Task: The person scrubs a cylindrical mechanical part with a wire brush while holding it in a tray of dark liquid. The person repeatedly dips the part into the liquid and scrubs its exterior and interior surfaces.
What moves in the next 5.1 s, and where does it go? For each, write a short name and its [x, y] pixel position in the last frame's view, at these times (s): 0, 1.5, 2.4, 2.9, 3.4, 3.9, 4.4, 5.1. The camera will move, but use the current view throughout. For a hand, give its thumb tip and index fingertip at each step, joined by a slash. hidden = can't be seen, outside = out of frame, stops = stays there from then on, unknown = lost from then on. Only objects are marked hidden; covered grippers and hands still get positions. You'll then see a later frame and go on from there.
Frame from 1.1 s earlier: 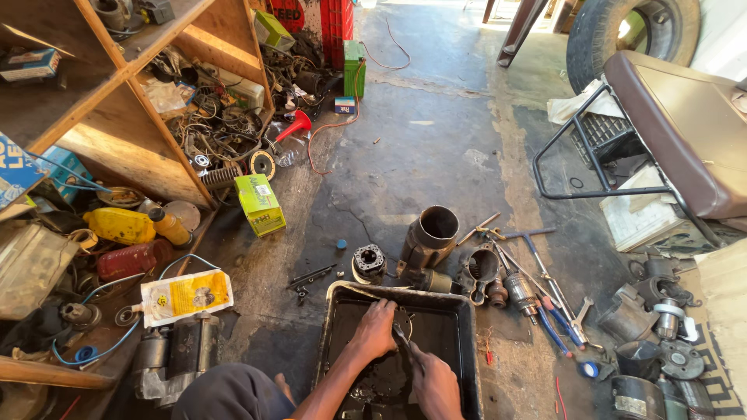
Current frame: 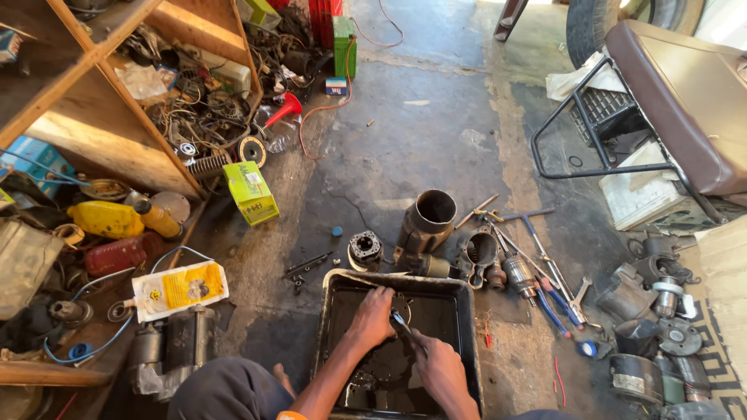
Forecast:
wire brush: [405, 330] [404, 332] [400, 342] [425, 356] [395, 341] [402, 343] [402, 327] [412, 347]
dark cylindrical metal part: [398, 312] [397, 318] [396, 324] [397, 327] [401, 323] [400, 324] [395, 321] [404, 327]
left hand: [393, 329]/[390, 295] [392, 337]/[391, 301] [396, 336]/[394, 309] [394, 341]/[394, 304] [393, 329]/[398, 303] [394, 328]/[393, 303] [391, 343]/[394, 311] [397, 350]/[402, 308]
right hand: [413, 343]/[412, 332] [411, 344]/[407, 336] [398, 348]/[404, 350] [430, 368]/[433, 361] [401, 354]/[392, 335] [405, 359]/[400, 336] [414, 357]/[408, 331] [420, 372]/[412, 347]

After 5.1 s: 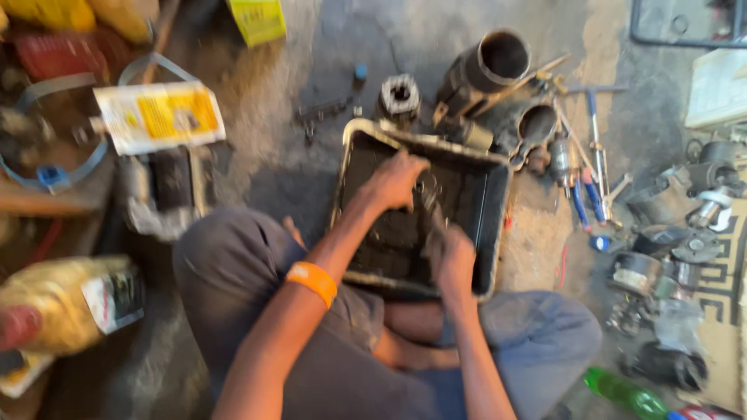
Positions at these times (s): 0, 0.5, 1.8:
left hand: [410, 211]/[425, 170] [409, 204]/[423, 161] [406, 176]/[429, 151]
right hand: [436, 238]/[433, 214] [441, 232]/[438, 225] [444, 209]/[443, 187]

